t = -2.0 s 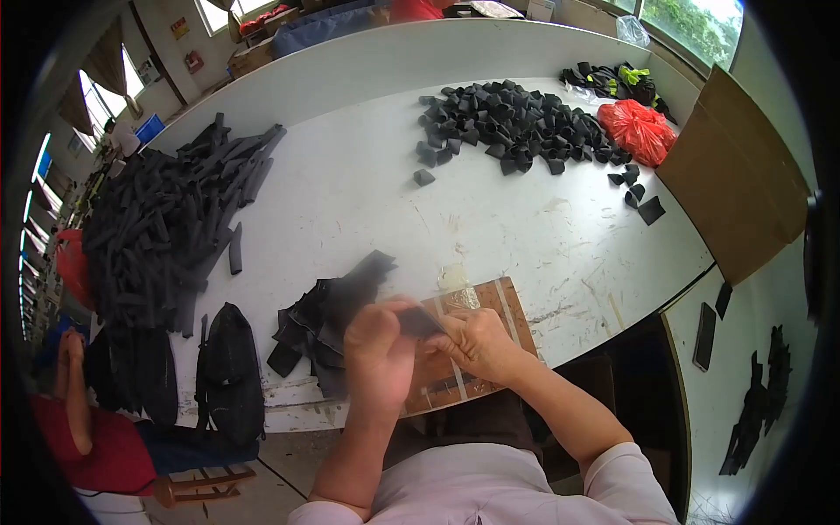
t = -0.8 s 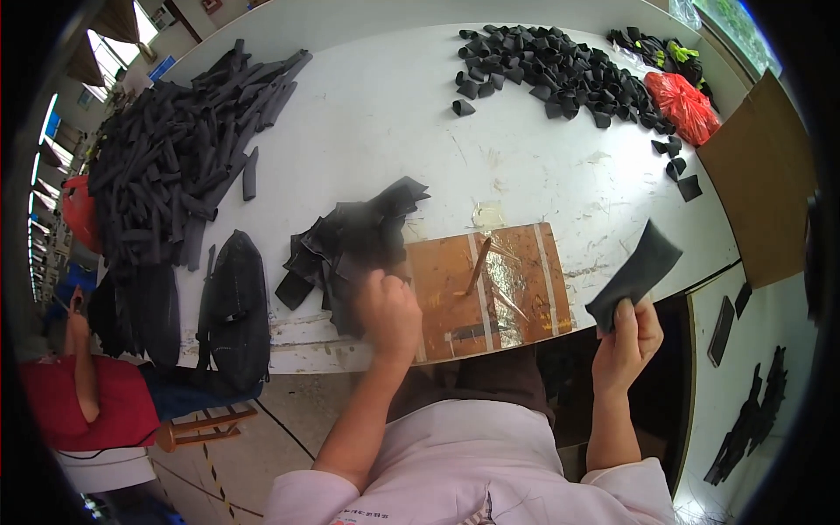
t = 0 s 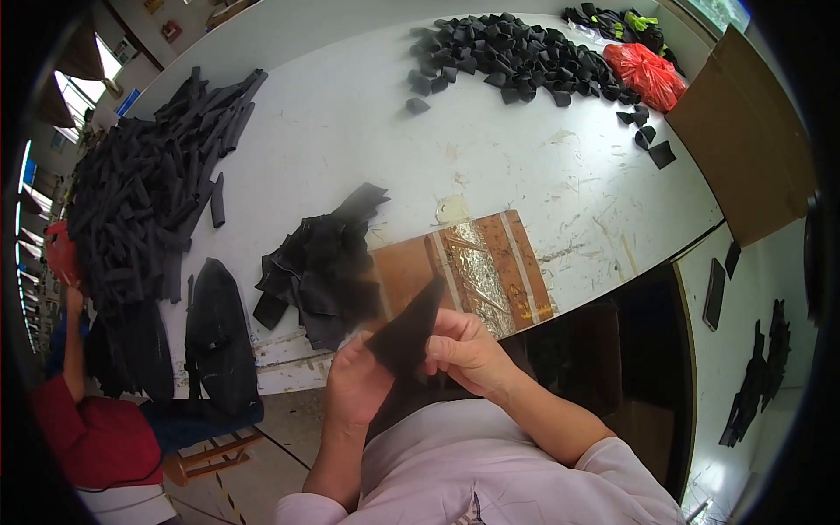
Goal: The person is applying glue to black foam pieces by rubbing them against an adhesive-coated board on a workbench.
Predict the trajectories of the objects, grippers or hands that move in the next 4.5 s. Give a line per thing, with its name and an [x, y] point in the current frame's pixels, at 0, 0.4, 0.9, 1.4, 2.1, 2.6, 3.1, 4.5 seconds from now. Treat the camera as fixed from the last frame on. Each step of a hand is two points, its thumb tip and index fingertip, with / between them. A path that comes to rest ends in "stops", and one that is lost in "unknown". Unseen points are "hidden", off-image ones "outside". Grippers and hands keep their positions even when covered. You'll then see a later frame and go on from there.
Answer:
black fabric sleeve piece: [407, 332] [448, 322] [439, 323] [423, 338] [404, 317] [425, 344] [435, 342] [411, 259]
left hand: [367, 354]/[387, 323] [388, 339]/[395, 332] [406, 331]/[414, 326] [409, 336]/[408, 330] [408, 347]/[400, 330] [409, 353]/[406, 328] [433, 340]/[414, 321] [399, 266]/[399, 256]
right hand: [426, 338]/[409, 331] [445, 335]/[450, 322] [460, 337]/[453, 322] [443, 347]/[441, 330] [436, 332]/[435, 324] [434, 334]/[440, 346] [437, 326]/[447, 327] [426, 280]/[434, 256]

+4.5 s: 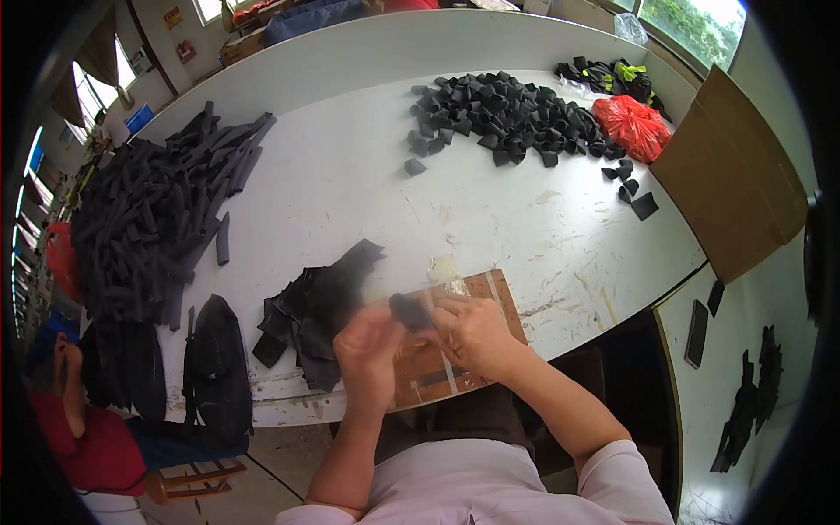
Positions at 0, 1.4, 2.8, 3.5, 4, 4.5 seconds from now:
black fabric sleeve piece: hidden hidden [400, 379] [430, 373] stops
left hand: [401, 318]/[401, 310] [366, 290]/[384, 288] [350, 388]/[357, 372] [413, 376]/[415, 373] [406, 381]/[409, 373] [404, 380]/[402, 367]
right hand: [422, 331]/[430, 311] [427, 342]/[437, 337] [454, 416]/[429, 401] [443, 391]/[449, 384] [444, 388]/[446, 381] [431, 386]/[433, 374]

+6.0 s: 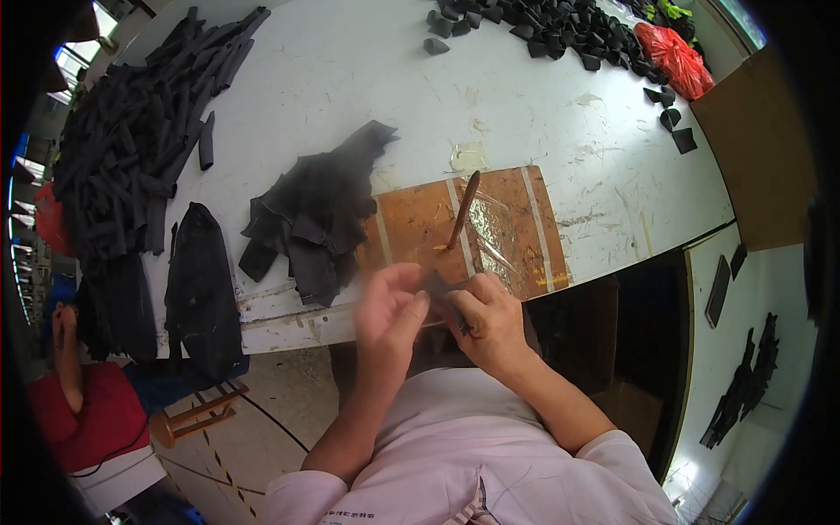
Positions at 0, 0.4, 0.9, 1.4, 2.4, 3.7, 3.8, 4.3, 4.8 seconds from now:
black fabric sleeve piece: [442, 297] [448, 303] [453, 310] [452, 312] [446, 297] [441, 297] [441, 296] [452, 290] [443, 264]
left hand: [421, 294]/[424, 287] [417, 296]/[422, 289] [430, 303]/[438, 300] [429, 304]/[433, 297] [425, 310]/[428, 308] [419, 313]/[417, 306] [419, 313]/[417, 306] [413, 325]/[418, 322] [424, 316]/[423, 309]
right hand: [453, 315]/[456, 302] [450, 327]/[456, 313] [455, 320]/[461, 310] [449, 321]/[454, 309] [455, 312]/[472, 272] [455, 331]/[443, 295] [455, 331]/[441, 294] [447, 347]/[424, 322] [434, 337]/[443, 308]

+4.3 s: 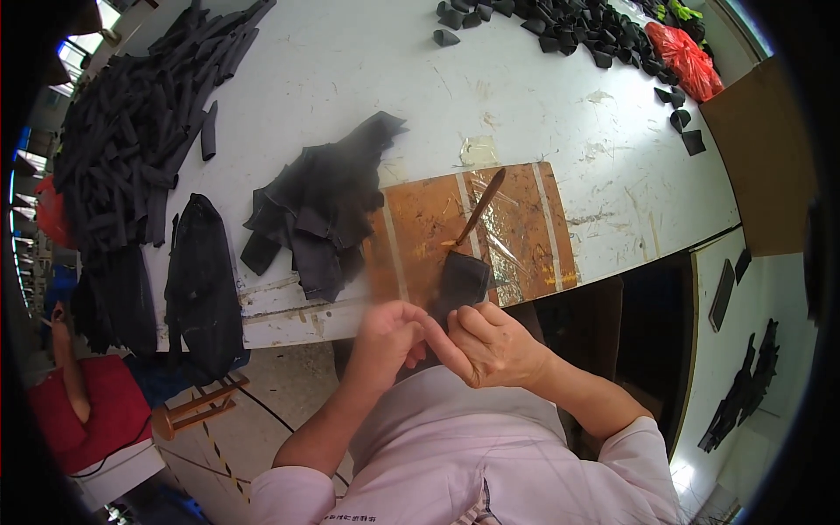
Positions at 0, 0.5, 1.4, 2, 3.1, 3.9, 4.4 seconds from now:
black fabric sleeve piece: [461, 286] [453, 260] [461, 290] [449, 296] [432, 289] [468, 306] [463, 196]
left hand: [420, 321]/[425, 318] [433, 313]/[431, 306] [413, 311]/[408, 301] [422, 316]/[417, 311] [417, 312]/[413, 295] [463, 300]/[446, 291] [427, 177]/[441, 161]
right hand: [455, 345]/[433, 320] [442, 335]/[452, 305] [444, 319]/[446, 313] [448, 326]/[453, 311] [451, 305]/[451, 320] [496, 290]/[500, 294] [486, 169]/[491, 202]

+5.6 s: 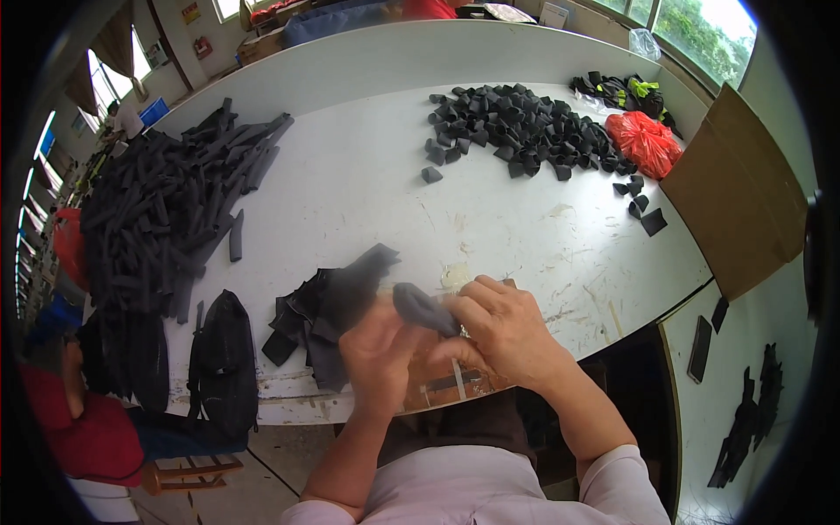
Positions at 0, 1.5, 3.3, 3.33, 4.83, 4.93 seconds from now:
black fabric sleeve piece: [424, 310] [423, 322] [550, 412] [545, 413] hidden hidden
left hand: [428, 324]/[426, 316] [396, 316]/[405, 302] [329, 322]/[317, 323] [330, 322]/[318, 322] [411, 413]/[403, 401] [411, 413]/[403, 401]
right hand: [442, 336]/[457, 316] [436, 348]/[459, 343] [552, 412]/[545, 426] [551, 409]/[545, 420] [438, 368]/[436, 368] [440, 366]/[437, 367]

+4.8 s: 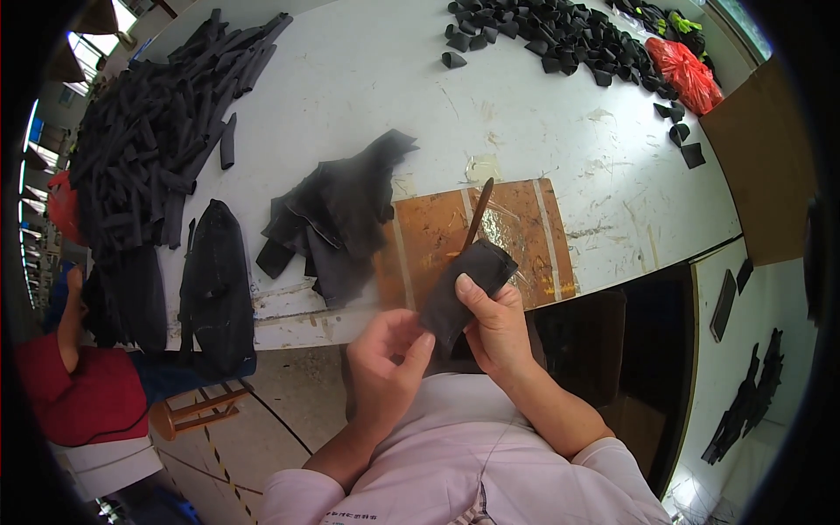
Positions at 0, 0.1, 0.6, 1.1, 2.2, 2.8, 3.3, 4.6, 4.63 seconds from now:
black fabric sleeve piece: [465, 291] [466, 291] [446, 292] [437, 302] [447, 373] [463, 259] [506, 237] [487, 216] [486, 215]
left hand: [428, 335]/[419, 319] [428, 335]/[419, 319] [406, 314]/[403, 311] [417, 327]/[412, 321] [433, 366]/[445, 334] [436, 234]/[451, 197] [471, 226]/[470, 177] [513, 225]/[501, 193] [518, 225]/[505, 189]
right hand: [463, 279]/[460, 278] [465, 277]/[461, 277] [435, 309]/[444, 312] [422, 341]/[435, 317] [460, 329]/[460, 342] [494, 184]/[488, 222] [480, 190]/[478, 220] [471, 248]/[472, 238] [472, 247]/[472, 237]

